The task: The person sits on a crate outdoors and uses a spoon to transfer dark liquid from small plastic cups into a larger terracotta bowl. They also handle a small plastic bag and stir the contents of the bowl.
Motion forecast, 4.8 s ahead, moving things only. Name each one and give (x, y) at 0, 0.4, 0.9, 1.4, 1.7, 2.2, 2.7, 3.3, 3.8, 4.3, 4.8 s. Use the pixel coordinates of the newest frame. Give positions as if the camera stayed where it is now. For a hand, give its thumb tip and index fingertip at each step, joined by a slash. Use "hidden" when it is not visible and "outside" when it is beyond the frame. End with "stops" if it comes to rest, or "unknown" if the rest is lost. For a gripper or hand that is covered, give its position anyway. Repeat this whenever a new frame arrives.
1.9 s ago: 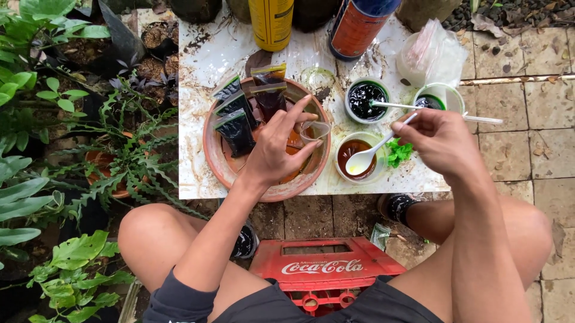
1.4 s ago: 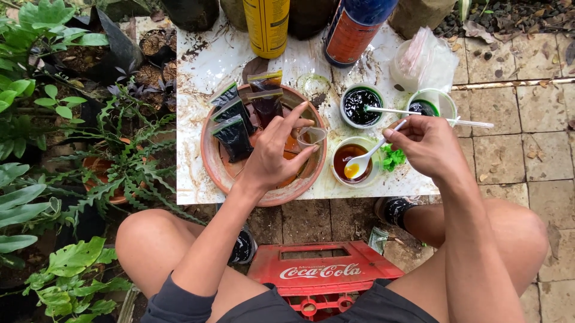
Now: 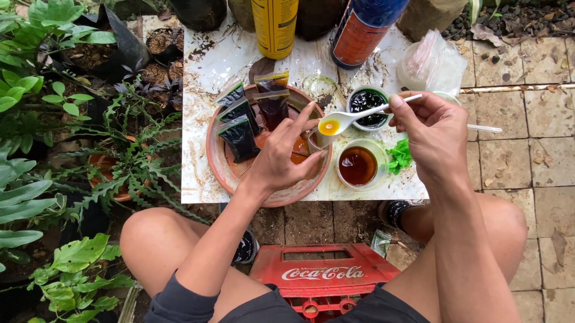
white plastic spoon: (364, 113) (359, 115) (382, 110) (392, 142) (382, 153) (381, 153) (399, 138) (371, 114) (360, 118) (396, 112) (415, 136)
right hand: (390, 99)/(391, 98) (386, 103)/(385, 101) (413, 100)/(412, 99) (414, 126)/(413, 125) (396, 137)/(395, 140) (393, 140)/(395, 136) (423, 122)/(425, 122) (396, 100)/(397, 99) (383, 109)/(388, 102) (430, 101)/(429, 98) (450, 127)/(451, 128)

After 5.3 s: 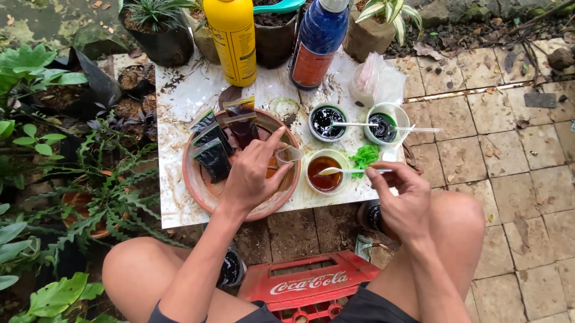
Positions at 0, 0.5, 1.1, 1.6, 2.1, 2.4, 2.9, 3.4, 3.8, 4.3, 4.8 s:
white plastic spoon: (351, 171) (358, 170) (355, 168) (348, 165) (344, 166) (343, 166) (351, 164) (348, 153) (326, 152) (332, 148) (363, 147)
left hand: (288, 164)/(285, 130) (287, 166)/(285, 129) (289, 160)/(290, 122) (290, 158)/(287, 115) (294, 166)/(294, 128) (290, 168)/(292, 129) (285, 171)/(289, 127) (290, 174)/(291, 130) (289, 173)/(287, 122) (289, 170)/(288, 122) (288, 161)/(287, 145)
right hand: (367, 170)/(370, 165) (379, 165)/(380, 162) (375, 160)/(374, 160) (371, 157)/(368, 158) (366, 156)/(363, 157) (364, 156)/(361, 157) (376, 153)/(373, 154) (377, 144)/(374, 146) (350, 154)/(346, 152) (366, 151)/(361, 146) (395, 145)/(392, 145)

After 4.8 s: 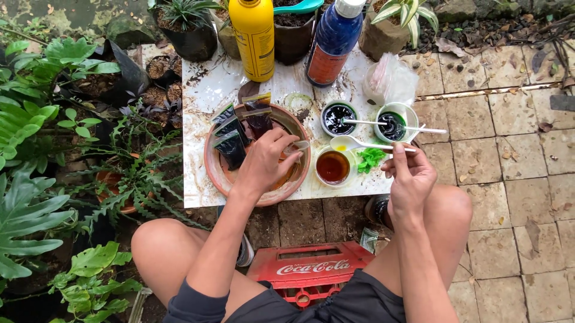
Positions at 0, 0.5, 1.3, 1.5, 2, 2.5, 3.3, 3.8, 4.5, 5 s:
white plastic spoon: (368, 145) (366, 148) (350, 157) (353, 156) (354, 156) (355, 159) (358, 158) (353, 152) (328, 148) (355, 144)
left hand: (298, 155)/(298, 140) (295, 151)/(294, 147) (293, 156)/(292, 146) (292, 157)/(292, 145) (286, 156)/(290, 131) (288, 162)/(292, 136) (292, 163)/(295, 135) (293, 169)/(297, 125) (299, 167)/(293, 107) (300, 162)/(294, 108)
right hand: (399, 145)/(396, 145) (394, 147)/(393, 146) (365, 155)/(365, 153) (369, 152)/(369, 150) (376, 151)/(374, 150) (377, 153)/(376, 153) (383, 151)/(381, 153) (377, 144)/(376, 147) (351, 147)/(350, 144) (387, 145)/(383, 143)

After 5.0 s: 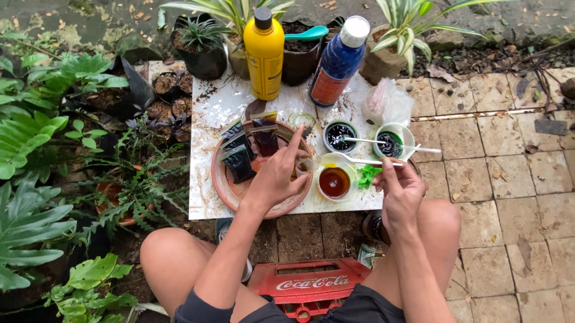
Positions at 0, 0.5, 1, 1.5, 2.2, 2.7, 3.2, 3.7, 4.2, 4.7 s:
white plastic spoon: (358, 161) (365, 180) (360, 179) (365, 175) (359, 178) (354, 176) (356, 178) (353, 178) (356, 176) (364, 173)
small clear plastic pouch: (305, 166) (301, 172) (289, 179) (289, 179) (289, 186) (292, 179) (291, 178) (288, 179) (293, 180) (301, 185)
left hand: (305, 176)/(302, 126) (304, 179)/(297, 140) (294, 187)/(265, 150) (291, 187)/(262, 154) (298, 193)/(273, 159) (298, 187)/(276, 152) (296, 187)/(277, 155) (294, 188)/(269, 158) (298, 190)/(275, 160) (305, 194)/(284, 162)
right hand: (388, 162)/(383, 160) (386, 182)/(385, 180) (382, 177)/(380, 176) (385, 173)/(385, 171) (377, 171)/(378, 170) (375, 167)/(375, 165) (375, 173)/(375, 171) (370, 173)/(370, 172) (375, 172)/(373, 171) (390, 169)/(388, 168)

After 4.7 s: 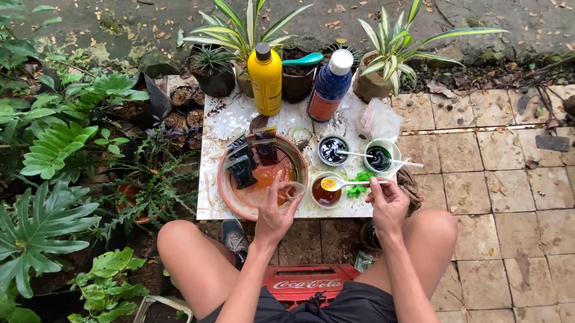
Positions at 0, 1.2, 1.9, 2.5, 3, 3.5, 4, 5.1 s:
white plastic spoon: (351, 183) (342, 177) (345, 187) (339, 188) (341, 187) (340, 186) (340, 185) (345, 183)
left hand: (297, 200)/(279, 171) (297, 193)/(277, 161) (294, 192)/(282, 160) (299, 190)/(291, 157) (302, 193)/(298, 157) (302, 192)/(296, 162) (301, 192)/(295, 164) (306, 193)/(300, 165)
right hand: (374, 180)/(373, 179) (366, 177)/(364, 174) (360, 187)/(361, 185) (354, 185)/(354, 184) (350, 187)/(354, 183) (346, 191)/(346, 186) (345, 188)/(347, 184) (354, 180)/(354, 180)

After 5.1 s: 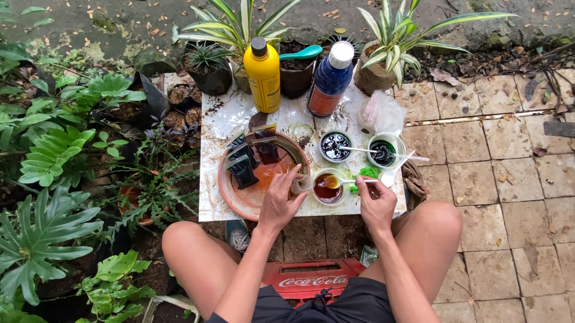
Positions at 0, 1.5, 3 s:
left hand: (309, 193)/(301, 164) (312, 193)/(299, 160) (298, 256)/(297, 241)
right hand: (358, 178)/(358, 177) (369, 182)/(369, 181) (327, 261)/(336, 260)

